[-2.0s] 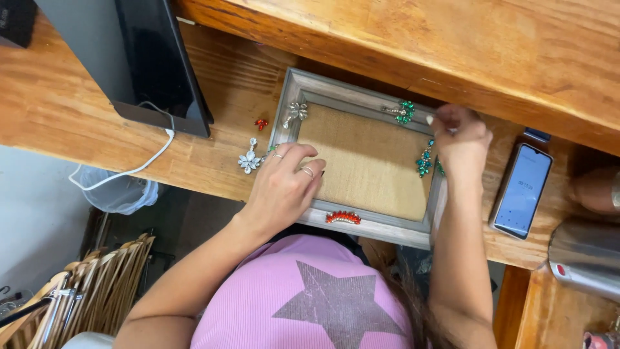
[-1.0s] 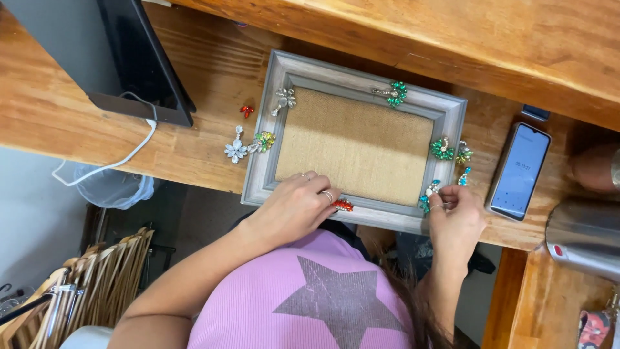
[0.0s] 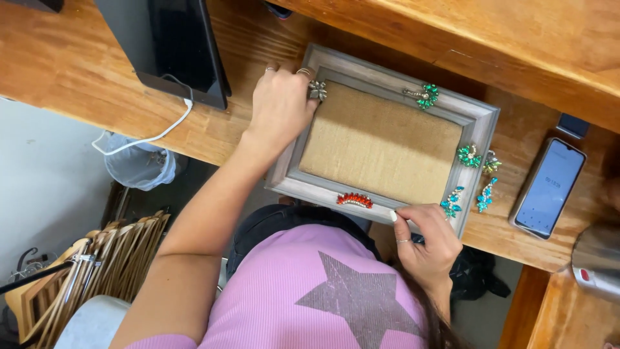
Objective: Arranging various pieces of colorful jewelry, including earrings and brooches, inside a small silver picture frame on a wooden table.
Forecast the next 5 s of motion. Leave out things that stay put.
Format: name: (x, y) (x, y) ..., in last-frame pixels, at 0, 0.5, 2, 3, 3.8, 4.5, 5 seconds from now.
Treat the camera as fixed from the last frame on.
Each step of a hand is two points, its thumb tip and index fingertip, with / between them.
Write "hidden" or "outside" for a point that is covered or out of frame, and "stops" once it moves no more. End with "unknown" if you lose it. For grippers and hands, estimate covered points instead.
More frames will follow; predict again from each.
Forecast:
white crystal flower earring: (317, 90) (332, 102) (334, 123) stops
green fan earring: (469, 155) (469, 155) (468, 156) (369, 109) (366, 123) stops
yellow-green earring with clear teardrop: (288, 132) (288, 132) (288, 132) (292, 129) (294, 128) (332, 159) (327, 159)
curved red crystal ear cuff: (355, 200) (355, 200) (355, 200) (355, 200) (355, 200) (353, 200) (370, 178)
left hand: (310, 103)/(307, 83) (318, 97)/(329, 89) (322, 101)/(350, 103) (284, 130)/(291, 113) (290, 133)/(289, 123) (329, 159)/(336, 147) (303, 148)/(300, 115)
right hand: (394, 212)/(396, 214) (392, 209)/(392, 209) (491, 155)/(489, 152) (370, 105)/(370, 95) (397, 156)/(411, 135) (365, 203)/(372, 189) (373, 189)/(381, 181)

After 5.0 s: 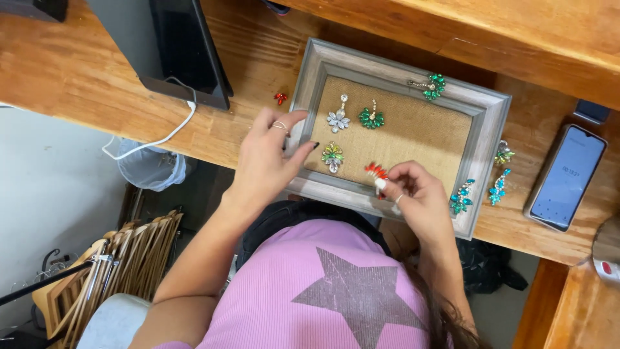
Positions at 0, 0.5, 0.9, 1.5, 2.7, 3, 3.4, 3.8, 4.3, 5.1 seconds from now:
clear crystal flower earring: (270, 136) (271, 137) (270, 138) (268, 137) (390, 150) (409, 118) (403, 125) stops
curved red crystal ear cuff: (378, 174) (355, 153) stops
small red stud earring: (280, 98) (280, 98) (280, 98) (280, 98) (280, 98) (280, 97) (280, 97) (308, 103) (338, 126) (380, 156)
turquoise drop earring: (461, 197) (461, 197) (462, 196) (427, 151) (396, 167) stops
left hand: (308, 146)/(304, 113) (272, 147)/(273, 130) (269, 153)/(273, 131) (268, 146)/(272, 129) (337, 172)/(337, 135) (282, 122)/(283, 97) (277, 105)/(277, 90) (300, 106)/(307, 98) (380, 152)/(373, 163) (345, 147)/(342, 145)
right hand: (381, 185)/(389, 177) (363, 159)/(369, 158) (478, 188)/(489, 183) (419, 158)/(427, 147) (392, 151)/(399, 139) (419, 121)/(420, 111) (422, 145)/(425, 133) (443, 170)/(449, 162) (483, 190)/(487, 184) (522, 157)/(524, 152)

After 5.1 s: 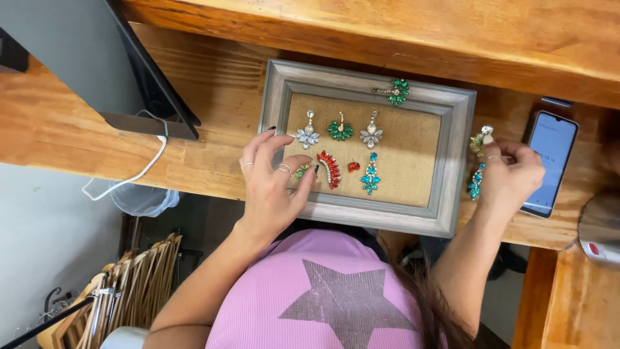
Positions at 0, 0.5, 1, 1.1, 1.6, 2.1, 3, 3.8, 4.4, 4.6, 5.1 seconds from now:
long-stemmed green fan earring: (396, 92) (396, 92) (394, 92) (392, 92) (389, 152) (396, 187) stops
yellow-green cluster earring: (480, 142) (397, 133) stops
turquoise drop earring: (476, 182) (476, 182) (476, 182) (476, 182) (476, 182) (476, 182) (438, 155) (420, 139) stops
left hand: (310, 165)/(308, 163) (339, 186)/(327, 178) (317, 189)/(304, 184) (317, 189)/(305, 184) (314, 190)/(306, 185) (325, 190)/(318, 185) (312, 189)/(307, 180) (297, 185)/(297, 182) (291, 183)/(290, 183) (282, 175)/(282, 170) (278, 179)/(276, 174)
right hand: (493, 149)/(494, 145) (409, 133)/(412, 133) (401, 91)/(417, 83) (397, 95)/(411, 85) (406, 155)/(411, 139) (407, 196)/(415, 191) (450, 140)/(451, 136) (482, 184)/(485, 175) (482, 185)/(486, 183) (431, 183)/(434, 179) (421, 172)/(422, 172)

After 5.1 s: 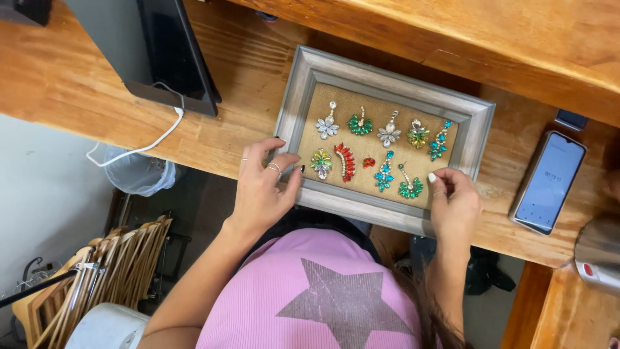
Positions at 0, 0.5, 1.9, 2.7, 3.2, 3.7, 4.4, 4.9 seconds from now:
long-stemmed green fan earring: (410, 186) (410, 186) (406, 185) (412, 187) (412, 185) (411, 188) (490, 185) hidden
yellow-green earring with clear teardrop: (322, 163) (320, 162) (253, 138) (256, 128) stops
curved red crystal ear cuff: (346, 162) (346, 162) (346, 162) (350, 166) (266, 119) (258, 100) stops
left hand: (296, 165)/(296, 160) (325, 171)/(319, 144) (255, 157)/(251, 118) (354, 181)/(358, 157) (276, 138)/(271, 102) (273, 115)/(267, 92) (284, 116)/(284, 91) (333, 124)/(338, 105)
right hand: (434, 177)/(435, 176) (429, 188)/(432, 184) (412, 183)/(412, 183) (420, 194)/(424, 188) (409, 185)/(414, 178) (406, 184)/(411, 184) (514, 175)/(515, 178) (488, 179)/(488, 178)

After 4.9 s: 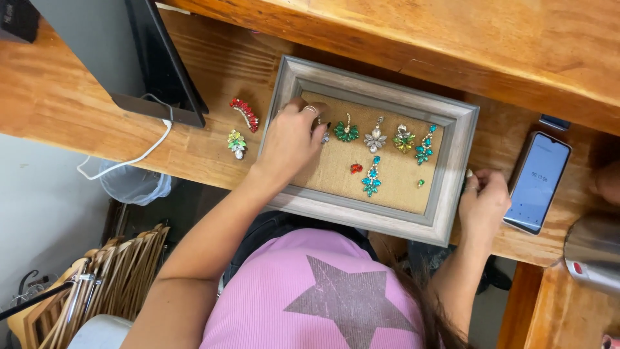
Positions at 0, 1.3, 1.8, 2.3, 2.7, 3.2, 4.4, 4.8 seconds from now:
white crystal flower earring: (324, 135) (251, 143) (257, 136) (254, 137) stops
small red stud earring: (356, 168) (356, 168) (356, 168) (356, 168) (360, 167) (359, 168) (328, 179) (354, 180)
turquoise drop earring: (372, 177) (372, 177) (372, 177) (372, 177) (372, 177) (372, 177) (484, 168) (485, 168)
left hand: (321, 128)/(325, 109) (246, 131)/(247, 123) (251, 124)/(249, 116) (298, 143)/(300, 132) (357, 172)/(358, 162) (358, 170)/(358, 162) (325, 182)/(334, 176) (344, 180)/(348, 155)
right hand: (477, 178)/(477, 178) (421, 185)/(426, 186) (425, 185)/(429, 183) (485, 192)/(492, 187) (486, 158)/(485, 153) (428, 166)/(430, 160) (491, 156)/(493, 155) (414, 176)/(413, 169)

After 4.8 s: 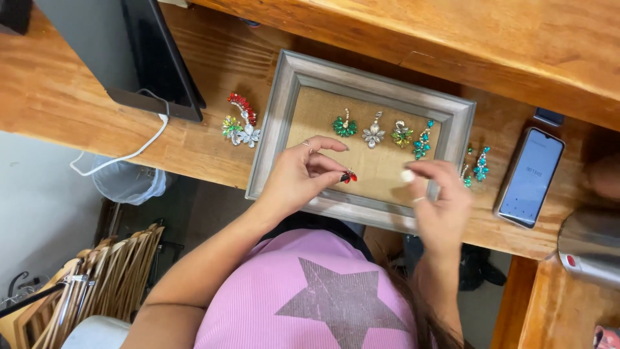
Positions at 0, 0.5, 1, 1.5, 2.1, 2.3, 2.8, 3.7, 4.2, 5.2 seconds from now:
clear crystal flower earring: (374, 132) (374, 132) (374, 132) (374, 132) (371, 131) (372, 131) (489, 148) hidden hidden (466, 155)
green fan earring: (345, 126) (345, 126) (345, 129) (348, 129) (335, 160) (336, 168) (294, 177) (293, 183) (294, 178) (295, 178)
small red stud earring: (351, 176) hidden hidden hidden (466, 195) stops
turquoise drop earring: (422, 142) (422, 142) (422, 142) (422, 142) (422, 142) (422, 142) (422, 142) (420, 144) (426, 158) (303, 157)
left hand: (341, 177)/(345, 152) (366, 179)/(374, 161) (339, 124)/(342, 104) (350, 125)/(342, 120) (334, 164)/(341, 145) (335, 173)/(344, 156) (294, 180)/(300, 161) (289, 190)/(295, 169) (293, 185)/(298, 167) (292, 184)/(297, 168)
right hand: (410, 172)/(410, 165) (400, 188)/(404, 180) (464, 195)/(468, 191) (478, 180)/(484, 172) (369, 141)/(385, 123) (370, 138)/(379, 130) (504, 158)/(504, 147) (425, 127)/(430, 120) (432, 137)/(440, 128) (384, 129)/(392, 114)

